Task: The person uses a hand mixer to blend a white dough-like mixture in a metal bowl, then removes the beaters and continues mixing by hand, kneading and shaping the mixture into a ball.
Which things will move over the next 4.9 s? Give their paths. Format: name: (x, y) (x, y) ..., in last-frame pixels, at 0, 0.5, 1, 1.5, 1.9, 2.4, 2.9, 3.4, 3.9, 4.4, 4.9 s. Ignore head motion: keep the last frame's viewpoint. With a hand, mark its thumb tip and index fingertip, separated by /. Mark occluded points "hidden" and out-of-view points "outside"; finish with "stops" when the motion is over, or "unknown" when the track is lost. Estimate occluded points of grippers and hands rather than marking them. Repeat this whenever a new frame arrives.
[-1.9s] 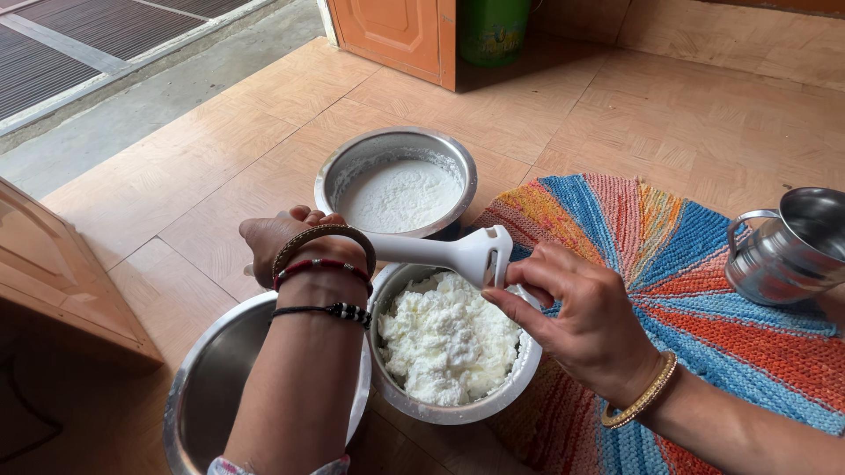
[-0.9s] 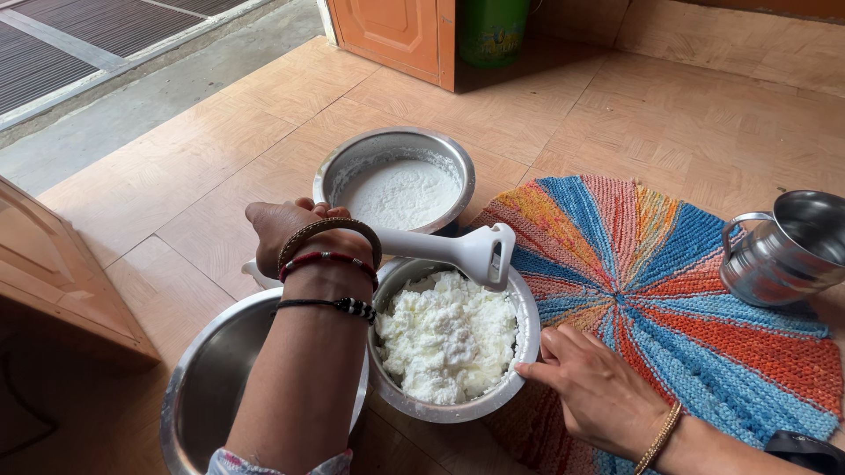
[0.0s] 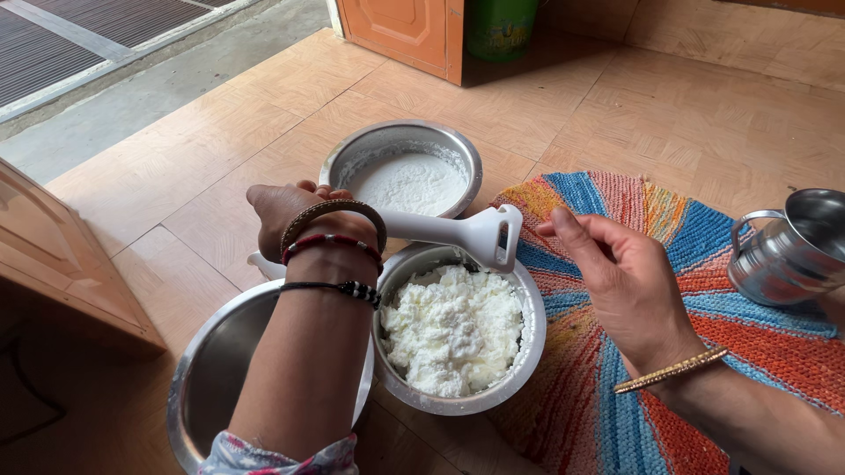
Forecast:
white hand blender shaft attachment: (422, 230) (398, 206) (408, 227) (410, 230) (414, 234) (404, 220) (408, 227) (411, 232) (414, 236) (420, 225) (418, 224)
left hand: (262, 199)/(303, 193) (269, 124)/(276, 139) (292, 166)/(288, 179) (294, 180)/(287, 190) (295, 197)/(288, 199) unknown
right hand: (562, 222)/(542, 242) (512, 216)/(511, 237) (512, 236)/(506, 246) (507, 258)/(503, 261) (494, 278)/(507, 276) (484, 269)/(503, 256) (497, 329)/(533, 312) (542, 325)/(544, 323) (546, 324)/(543, 307) (537, 233)/(547, 251) (523, 241)/(522, 242)

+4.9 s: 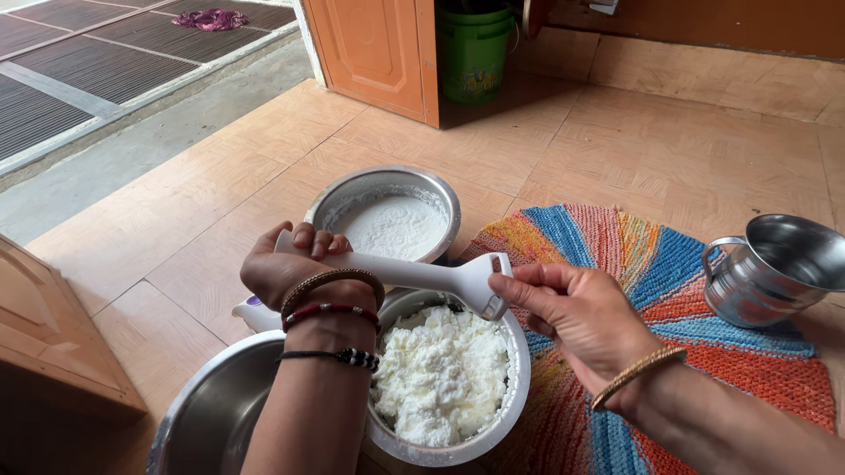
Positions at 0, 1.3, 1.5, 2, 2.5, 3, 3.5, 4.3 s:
white hand blender shaft attachment: (399, 273) (394, 262) (398, 262) (400, 275) (344, 295) (419, 324) (419, 321) (348, 339)
left hand: (281, 232)/(288, 237) (271, 227)/(279, 226) (275, 225)/(283, 225) (292, 198)/(302, 205) (342, 207)/(345, 199) (379, 274)/(387, 250) (340, 347)/(346, 329) (383, 328)/(363, 292)
right hand: (500, 287)/(501, 286) (550, 368)/(514, 365) (525, 364)/(530, 348) (543, 322)/(553, 302) (410, 382)/(428, 216) (426, 352)/(425, 271) (410, 351)/(409, 266) (415, 364)/(405, 285)

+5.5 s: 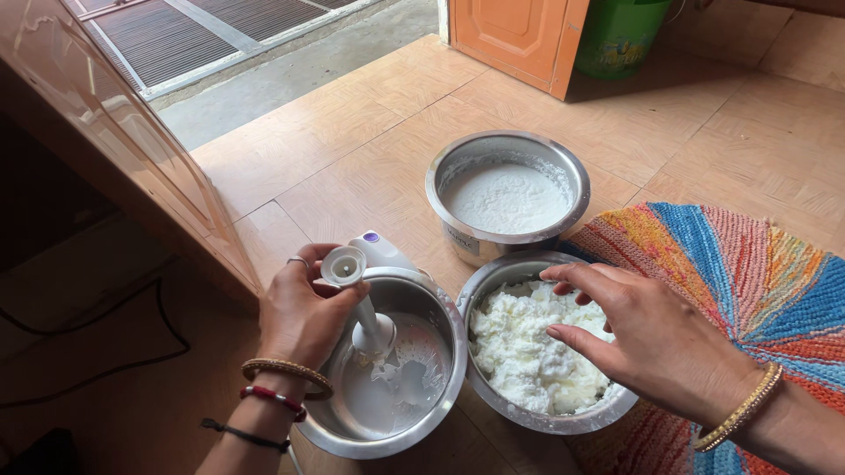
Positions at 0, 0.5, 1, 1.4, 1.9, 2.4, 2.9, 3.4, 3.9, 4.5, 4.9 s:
white hand blender shaft attachment: (362, 306) (384, 307) stops
nearly empty steel pot: (383, 363) (383, 363) (383, 363) (383, 363) (383, 363) (383, 363) (383, 363) (383, 363) (383, 363) (359, 363) (349, 340)
left hand: (364, 286)/(343, 255) (387, 294)/(365, 265) (393, 300)/(381, 267) (367, 312)/(358, 248) (470, 308)/(499, 237) (549, 334)/(576, 263) (518, 335)/(536, 279) (492, 359)/(492, 302) (445, 334)/(438, 293) (393, 340)/(393, 279) (367, 312)/(371, 248)
right hand: (546, 332)/(550, 276) (542, 330)/(545, 281) (537, 328)/(543, 276) (543, 326)/(548, 274) (579, 312)/(581, 260) (618, 315)/(622, 261) (624, 309)/(631, 261) (545, 363)/(538, 315) (477, 377)/(461, 335) (433, 425)/(430, 419) (375, 408)/(381, 406)

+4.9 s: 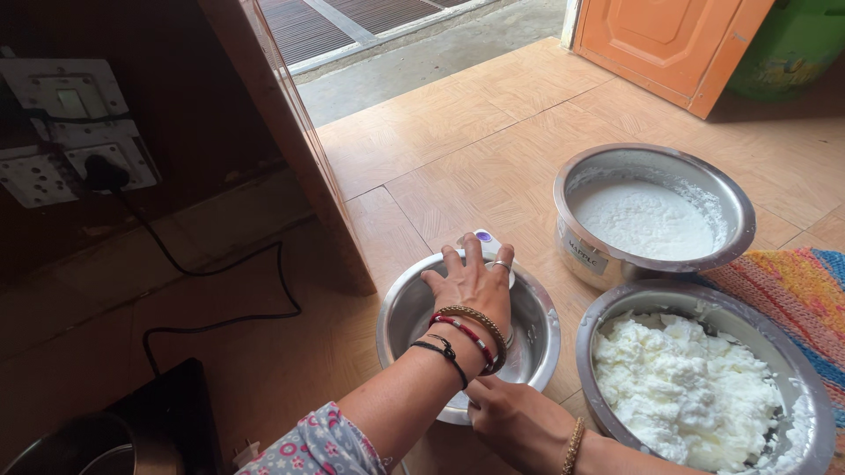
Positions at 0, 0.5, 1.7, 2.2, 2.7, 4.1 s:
steel bowl of lumpy white butter: (700, 383) (700, 383) (700, 383) (700, 383) (690, 401) outside
nearly empty steel pot: (465, 338) (434, 328) (372, 344) (364, 347) stops
left hand: (492, 314)/(504, 250) (503, 323)/(506, 251) (509, 321)/(514, 249) (534, 317)/(536, 246) (622, 337)/(582, 295) (803, 377)/(722, 332)
right hand: (480, 413)/(485, 412) (458, 412)/(454, 407) (393, 421)/(378, 400) (509, 370)/(511, 372) (686, 359)/(672, 342) outside

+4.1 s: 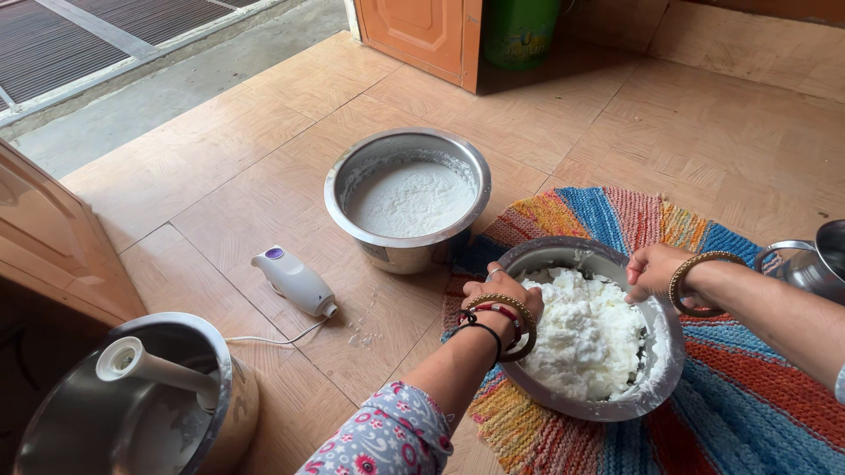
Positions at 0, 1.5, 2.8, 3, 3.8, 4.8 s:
steel pot of frothy white liquid: (408, 197) (409, 194) (378, 315) (382, 331) (369, 353) (370, 350)
left hand: (538, 290)/(490, 271) (413, 245)/(406, 247) (399, 389)/(391, 393) (409, 414)/(400, 421) (398, 451)/(394, 427) (477, 333)/(477, 331)
right hand: (628, 303)/(634, 286) (435, 245)/(433, 241) (436, 395)/(430, 388) (444, 417)/(443, 409) (444, 437)/(434, 414) (566, 275)/(566, 259)

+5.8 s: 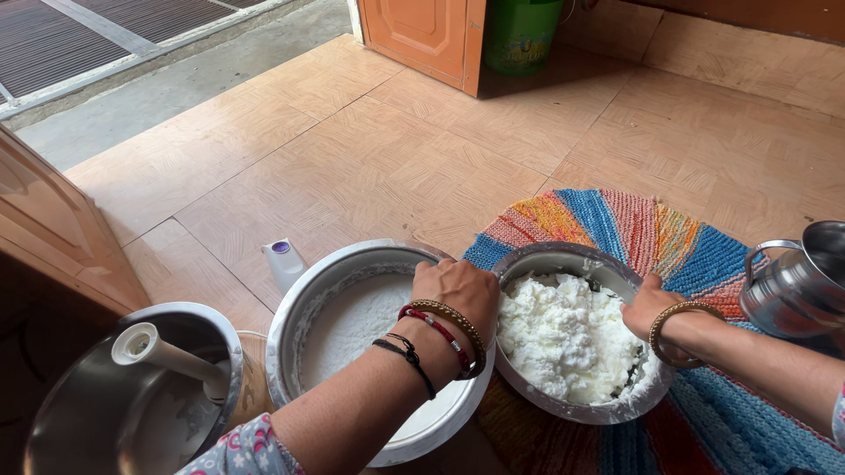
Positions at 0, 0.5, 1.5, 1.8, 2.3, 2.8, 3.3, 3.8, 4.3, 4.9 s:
steel bowl of lumpy white butter: (577, 332) (568, 336) (526, 339) stops
left hand: (473, 321)/(472, 318) (447, 314)/(453, 313) (461, 219)/(455, 269) (534, 250)/(545, 272) (524, 337)/(537, 275) (383, 293)/(377, 279) (319, 275)/(328, 266) (320, 255)/(324, 262) (310, 258)/(318, 264) (312, 267)/(320, 272)
right hand: (626, 305)/(658, 283) (607, 296)/(631, 284) (436, 179)/(436, 144) (440, 125)/(456, 84) (412, 127)/(413, 132) (405, 245)/(402, 254) (416, 248)/(414, 253) (386, 251)/(372, 253) (305, 287)/(314, 304) (362, 416)/(352, 424)

